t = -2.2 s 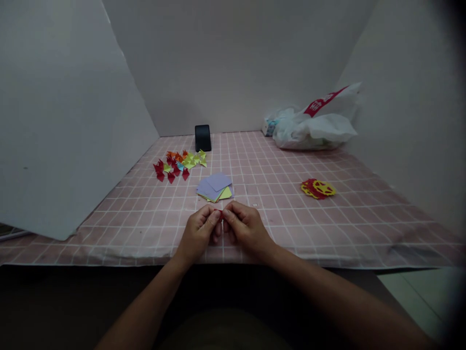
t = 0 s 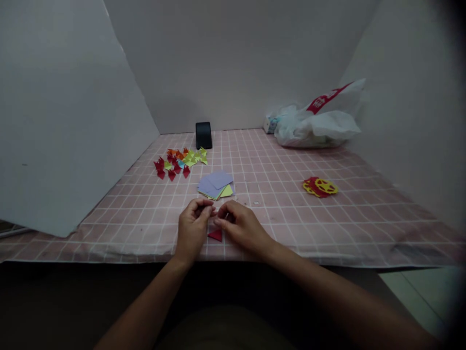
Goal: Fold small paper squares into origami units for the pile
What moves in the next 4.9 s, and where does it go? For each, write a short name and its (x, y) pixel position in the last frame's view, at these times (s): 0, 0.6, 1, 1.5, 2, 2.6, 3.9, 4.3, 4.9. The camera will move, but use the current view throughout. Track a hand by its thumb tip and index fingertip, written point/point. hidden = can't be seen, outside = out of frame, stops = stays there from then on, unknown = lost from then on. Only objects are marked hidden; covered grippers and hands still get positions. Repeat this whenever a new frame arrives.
small red folded paper: (216, 235) (218, 217) (222, 210) (218, 213) (217, 216) (222, 210) stops
left hand: (213, 208)/(213, 205) (212, 207)/(211, 203) (221, 212)/(220, 206) (218, 209)/(216, 212) (216, 207)/(215, 212) (223, 214)/(219, 210) (220, 214)/(218, 213) stops
right hand: (216, 221)/(219, 221) (219, 214)/(223, 217) (221, 208)/(226, 207) (217, 212)/(220, 217) (217, 215)/(218, 220) (223, 212)/(224, 217) (222, 216)/(223, 220) stops

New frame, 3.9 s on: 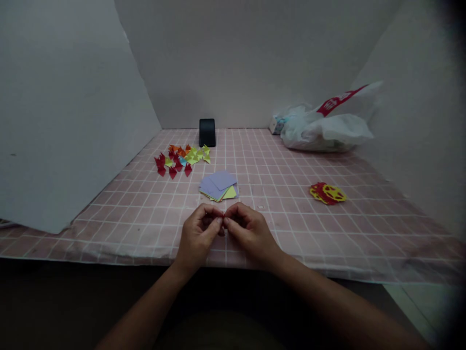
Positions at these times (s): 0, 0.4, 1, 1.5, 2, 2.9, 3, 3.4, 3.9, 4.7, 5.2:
right hand: (226, 220)/(227, 225) (224, 219)/(226, 225) (225, 220)/(226, 225) (226, 218)/(225, 222) (226, 220)/(226, 226) (226, 217)/(229, 225) (226, 219)/(229, 226) (227, 216)/(227, 222) (226, 216)/(225, 213) (226, 219)/(227, 223) (226, 219)/(227, 227)

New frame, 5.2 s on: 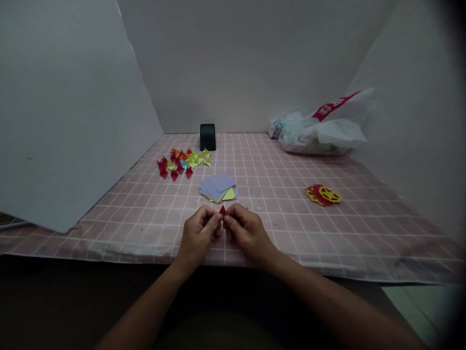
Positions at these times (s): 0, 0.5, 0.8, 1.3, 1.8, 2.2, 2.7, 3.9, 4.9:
left hand: (221, 215)/(219, 223) (221, 216)/(216, 214) (220, 215)/(221, 211) (218, 212)/(222, 216) (218, 212)/(220, 218) stops
right hand: (224, 218)/(225, 226) (224, 215)/(222, 214) (226, 217)/(221, 214) (228, 216)/(222, 217) (228, 215)/(223, 222) (229, 214)/(222, 219) (229, 216)/(222, 220) (228, 212)/(226, 219) (227, 216)/(223, 222)

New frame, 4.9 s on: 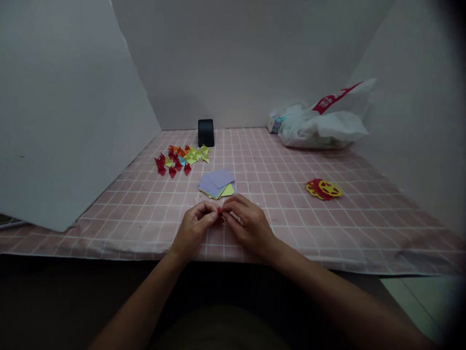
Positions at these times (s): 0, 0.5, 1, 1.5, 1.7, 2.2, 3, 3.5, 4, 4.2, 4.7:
small red folded paper: (220, 211) (219, 211) (219, 212) (220, 214) (221, 214) (227, 218) (228, 214) (226, 223) (214, 213) stops
left hand: (218, 214)/(219, 215) (218, 213)/(218, 215) (219, 214)/(217, 216) (221, 216)/(219, 218) (223, 218)/(220, 220) (225, 218)/(224, 222) (224, 219)/(221, 223) (224, 218)/(222, 215) (216, 209)/(210, 207) (217, 208)/(210, 206) (216, 211)/(214, 208)
right hand: (226, 212)/(222, 218) (225, 210)/(223, 217) (224, 213)/(222, 220) (224, 215)/(223, 222) (227, 214)/(226, 221) (232, 217)/(230, 223) (235, 203)/(235, 208) (228, 211)/(228, 218) (218, 215)/(223, 223) stops

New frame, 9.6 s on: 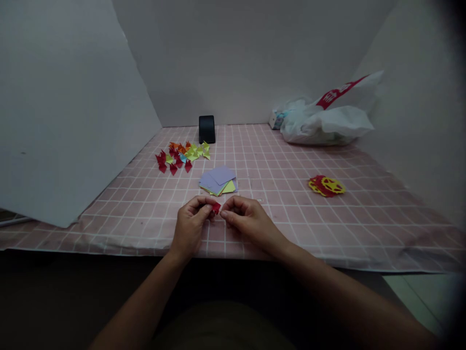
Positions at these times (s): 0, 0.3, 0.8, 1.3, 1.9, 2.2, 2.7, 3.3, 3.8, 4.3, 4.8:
small red folded paper: (216, 208) (217, 208) (216, 208) (221, 208) (222, 209) (223, 207) (222, 209) (213, 204) (224, 209) (228, 204) (229, 203)
left hand: (214, 206)/(214, 204) (215, 206)/(215, 204) (214, 207)/(216, 205) (219, 207)/(221, 206) (220, 208)/(223, 207) (222, 208)/(224, 208) (221, 207)/(221, 209) (207, 197)/(209, 202) (219, 202)/(221, 207) (228, 206)/(227, 202) (228, 206)/(229, 201)
right hand: (221, 212)/(225, 216) (221, 213)/(224, 217) (223, 211)/(223, 218) (225, 210)/(227, 217) (227, 209)/(225, 216) (227, 211)/(223, 216) (227, 214)/(226, 219) (228, 214)/(231, 215) (222, 210)/(225, 206) (226, 206)/(229, 200) (228, 203)/(230, 202)

